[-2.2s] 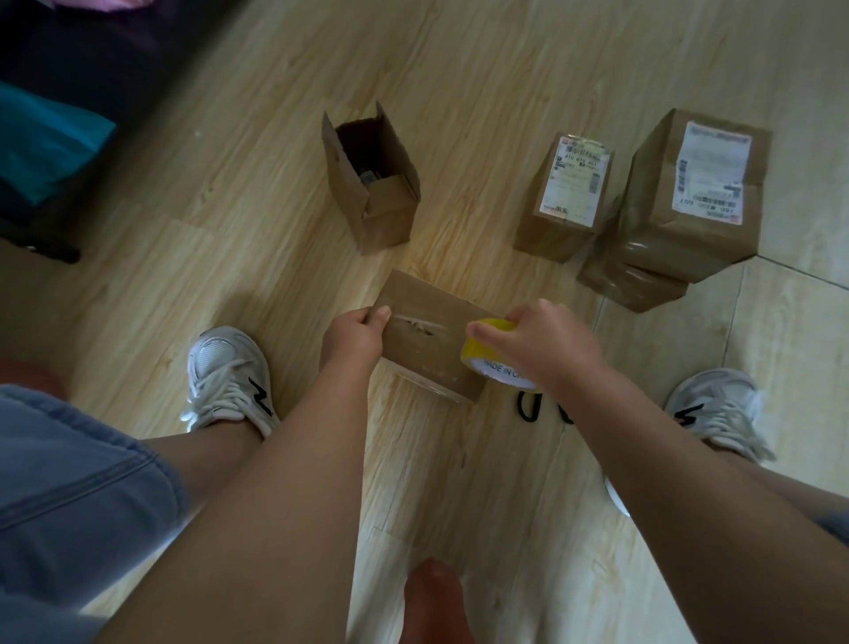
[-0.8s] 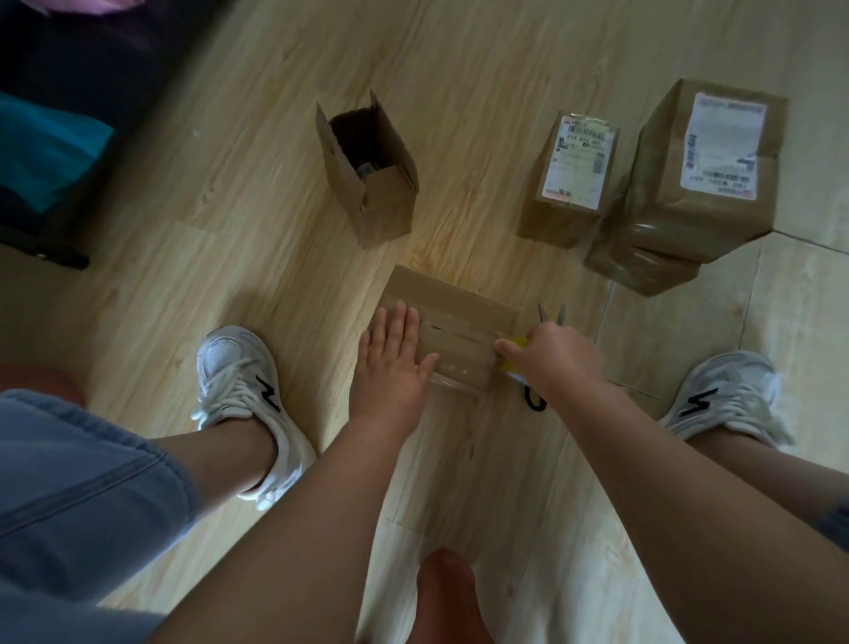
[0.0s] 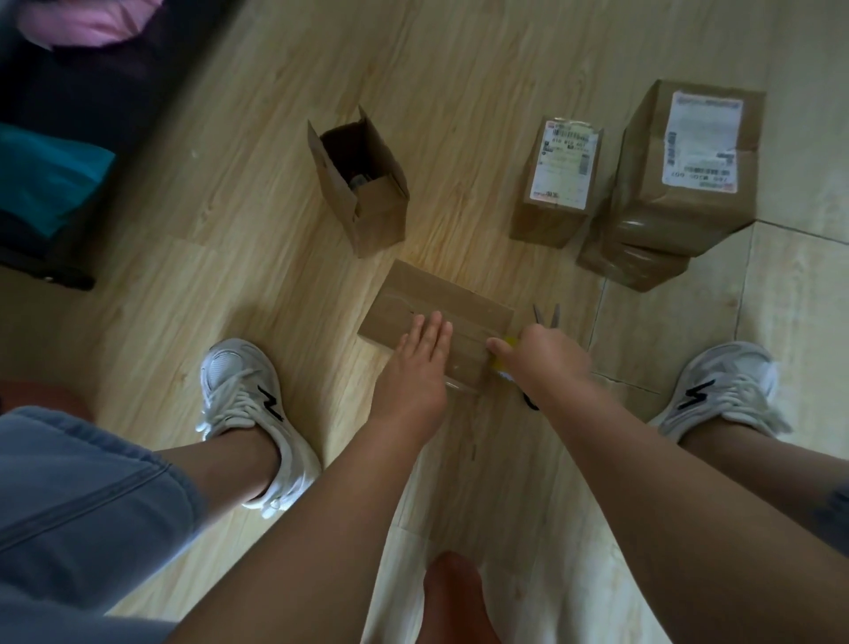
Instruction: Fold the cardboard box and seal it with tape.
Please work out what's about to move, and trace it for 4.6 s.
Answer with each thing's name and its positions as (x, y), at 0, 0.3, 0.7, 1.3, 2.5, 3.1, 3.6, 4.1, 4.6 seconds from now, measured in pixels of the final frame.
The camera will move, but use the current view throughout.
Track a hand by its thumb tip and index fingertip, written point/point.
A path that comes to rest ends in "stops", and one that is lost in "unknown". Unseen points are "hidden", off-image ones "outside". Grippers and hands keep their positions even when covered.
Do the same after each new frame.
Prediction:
small closed cardboard box with label: (436, 321) (437, 318) (437, 315) (433, 303) (458, 332) (506, 339) (462, 342) (456, 336) (451, 312)
yellow tape roll: (505, 356) (507, 360) (527, 370) (527, 368) (568, 357) (593, 343) (548, 357) (522, 340) (504, 359)
left hand: (423, 366)/(439, 309) (444, 358)/(441, 310) (452, 384)/(484, 325) (465, 376)/(520, 293) (471, 394)/(472, 254) (525, 403)/(501, 260) (490, 401)/(424, 291) (436, 310)/(413, 285) (452, 344)/(442, 316)
right hand: (490, 335)/(523, 360) (487, 338)/(517, 355) (511, 358)/(515, 355) (512, 391)/(523, 380) (547, 328)/(574, 351) (559, 327)/(583, 334) (508, 346)/(536, 353) (490, 325)/(517, 329) (470, 333)/(494, 358)

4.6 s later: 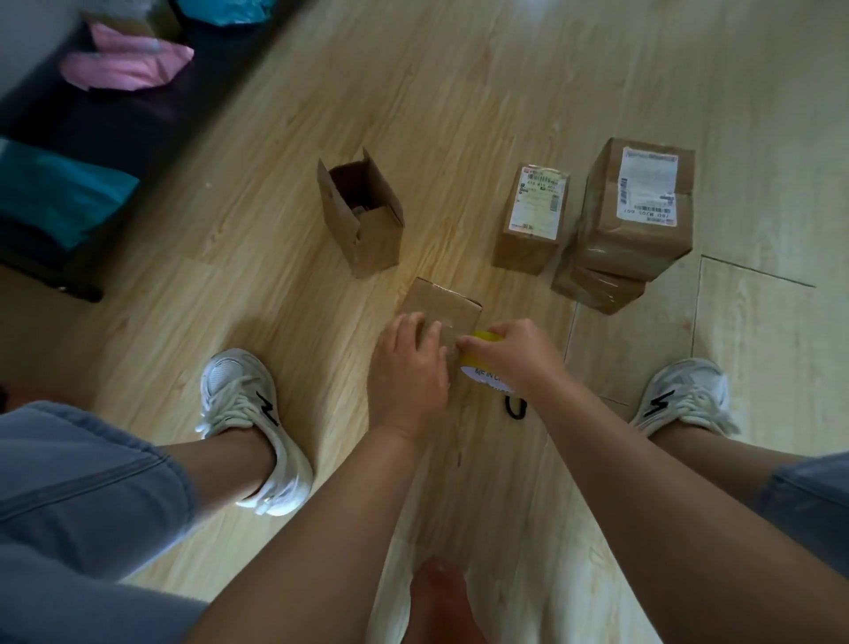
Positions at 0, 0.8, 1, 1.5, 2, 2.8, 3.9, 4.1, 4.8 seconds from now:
small closed cardboard box with label: (440, 319) (405, 314) (405, 317) (412, 315) (412, 316) (412, 325) (411, 337) stops
yellow tape roll: (487, 361) (456, 331) (472, 343) (479, 357) (501, 381) (500, 374) (477, 354) (472, 351) (471, 348)
left hand: (441, 345)/(432, 324) (411, 335)/(395, 289) (406, 333)/(389, 288) (408, 333)/(385, 277) (407, 336)/(388, 275) (387, 335)/(366, 286) (366, 336)/(343, 305) (362, 347)/(367, 302) (392, 345)/(373, 307)
right hand: (457, 338)/(478, 361) (454, 306)/(457, 329) (455, 315)/(476, 348) (467, 342)/(484, 364) (474, 356)/(511, 392) (486, 346)/(514, 378) (459, 328)/(485, 354) (461, 328)/(490, 353) (462, 325)/(492, 348)

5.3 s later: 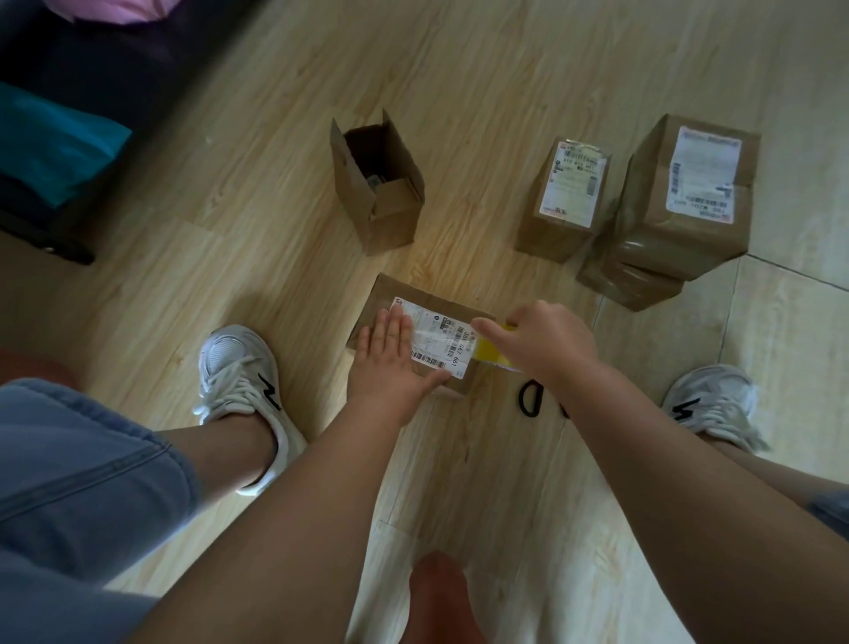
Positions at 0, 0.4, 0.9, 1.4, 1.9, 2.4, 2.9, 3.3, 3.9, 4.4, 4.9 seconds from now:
small closed cardboard box with label: (424, 333) (422, 333) (420, 335) (416, 333) (423, 333) (425, 329) (431, 329) (425, 330) (491, 339) (467, 360) (437, 352)
yellow tape roll: (495, 348) (503, 349) (513, 351) (507, 351) (529, 363) (513, 369) (521, 375) (525, 375) (578, 334) (540, 346) (479, 351)
left hand: (446, 362)/(401, 310) (430, 356)/(429, 312) (436, 363)/(452, 316) (437, 373)/(453, 321) (441, 377)/(461, 322) (463, 374)/(478, 327) (460, 389)/(488, 333) (459, 386)/(519, 309) (522, 398)/(518, 257) (496, 402)/(452, 299) (420, 351)/(423, 308)
right hand: (475, 316)/(517, 348) (486, 316)/(511, 344) (506, 317)/(531, 355) (492, 324)/(527, 355) (514, 340)/(553, 368) (498, 347)/(531, 374) (513, 352)/(524, 366) (518, 360)/(528, 380) (565, 307)/(584, 335) (504, 314)/(539, 331) (455, 320)/(474, 348)

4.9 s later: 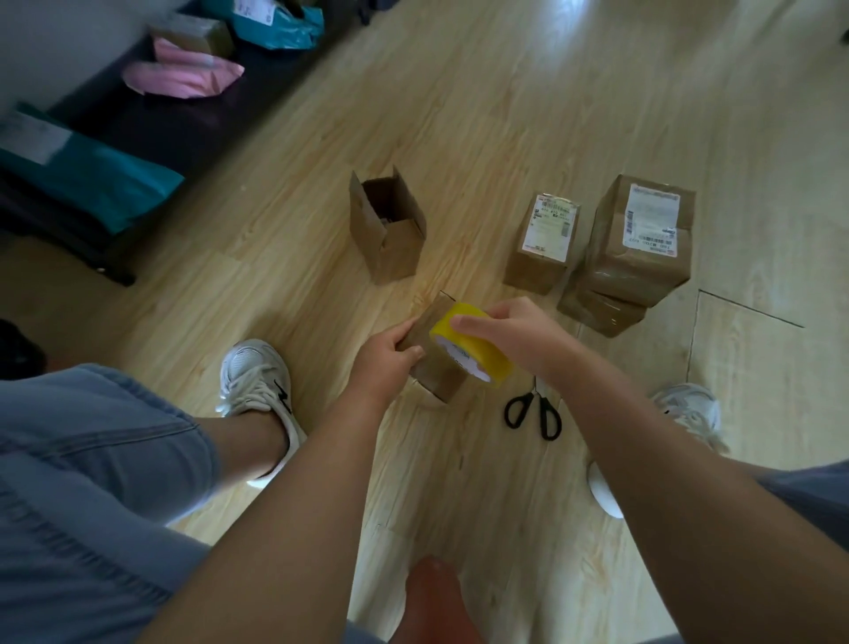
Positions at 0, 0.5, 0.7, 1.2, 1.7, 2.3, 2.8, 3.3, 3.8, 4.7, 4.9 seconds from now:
small closed cardboard box with label: (435, 356) (449, 353) (449, 353) (460, 341) (435, 339) (430, 335) (440, 352) (423, 344) (420, 347) (433, 363) (440, 361)
yellow tape roll: (470, 343) (504, 396) (502, 403) (499, 396) (491, 339) (491, 338) (483, 323) stops
black-handled scissors: (533, 401) (533, 401) (533, 401) (533, 401) (533, 401) (533, 401) (533, 401) (533, 401) (536, 390) (540, 344) (526, 355)
left hand: (421, 353)/(423, 319) (415, 345)/(416, 319) (417, 344)/(418, 318) (431, 354)/(449, 310) (441, 347)/(419, 308) (442, 353)/(433, 314) (435, 325)/(429, 315) (455, 323)/(438, 309) (451, 329)/(436, 313) (442, 314)/(433, 284) (434, 328)/(425, 289)
right hand: (451, 316)/(466, 342) (468, 353)/(500, 374) (472, 363)/(498, 384) (476, 362)/(488, 384) (467, 320)/(506, 305) (480, 326)/(501, 321) (480, 323)/(508, 290) (525, 367)/(533, 370) (519, 409)/(539, 419) (513, 358)/(514, 372) (508, 389)/(509, 399)

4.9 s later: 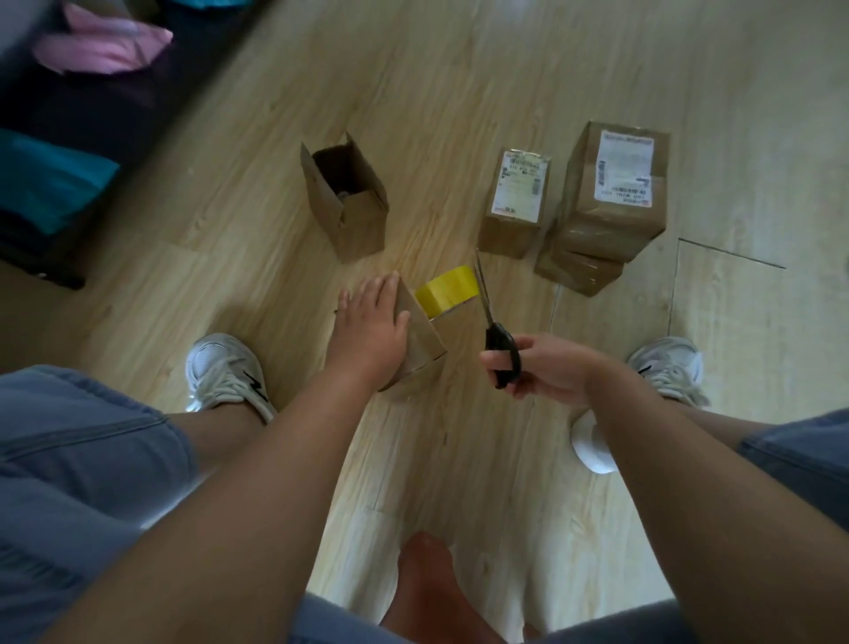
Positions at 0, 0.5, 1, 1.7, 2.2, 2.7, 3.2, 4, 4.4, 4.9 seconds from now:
yellow tape roll: (447, 292) (447, 292) (447, 292) (446, 284) (445, 274) (439, 264) (435, 262) (429, 252) stops
black-handled scissors: (494, 328) (479, 375) (450, 335) (451, 326) (453, 330) (462, 326) (498, 344) stops
left hand: (400, 306)/(387, 266) (402, 308)/(386, 267) (404, 318)/(397, 268) (430, 284)/(434, 274) (437, 279)/(437, 268) (430, 270)/(428, 257) (429, 266)/(426, 255) (427, 261)/(423, 249) (422, 258)/(418, 247) (424, 253)/(428, 237)
right hand: (478, 365)/(482, 373) (464, 363)/(483, 405) (433, 338)/(452, 376) (428, 350)/(461, 379) (430, 350)/(463, 375) (441, 347)/(472, 368) (495, 369)/(515, 373) (402, 309)/(403, 287) (408, 309)/(411, 312) (471, 276)/(478, 253)

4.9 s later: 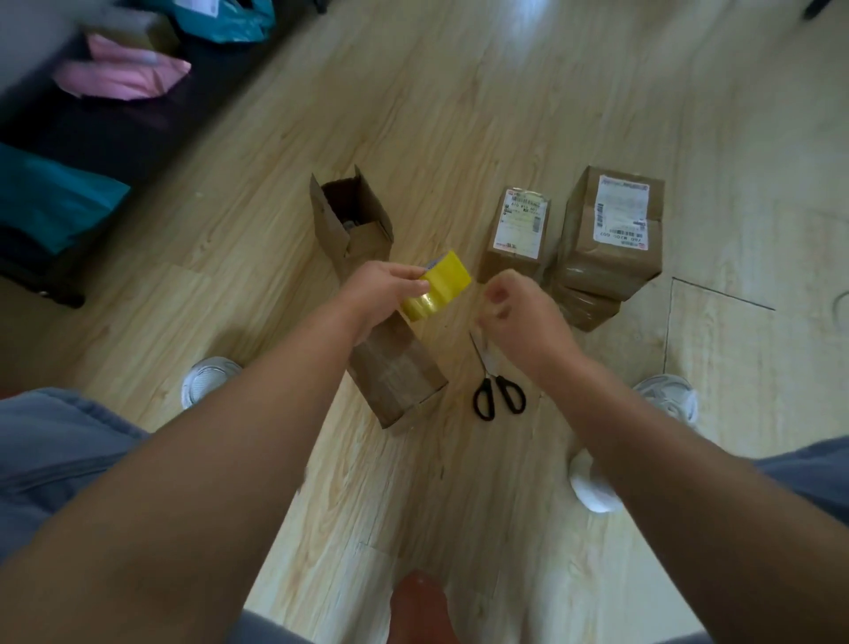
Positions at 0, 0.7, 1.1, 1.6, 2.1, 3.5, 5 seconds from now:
small closed cardboard box with label: (397, 373) (397, 373) (397, 373) (397, 373) (397, 373) (397, 373) (455, 234)
yellow tape roll: (436, 285) (503, 265) (506, 267) (491, 284) (512, 311) (507, 367) (523, 390)
left hand: (429, 287)/(434, 272) (412, 253)/(419, 259) (469, 252)/(462, 264) (447, 261)/(457, 276) (477, 267)/(469, 272) (403, 305)/(422, 296) (424, 161)/(401, 221)
right hand: (475, 312)/(483, 289) (502, 288)/(522, 234) (495, 285)/(523, 237) (482, 315)/(507, 277) (480, 332)/(515, 311) (501, 388)/(496, 383) (505, 201)/(517, 219)

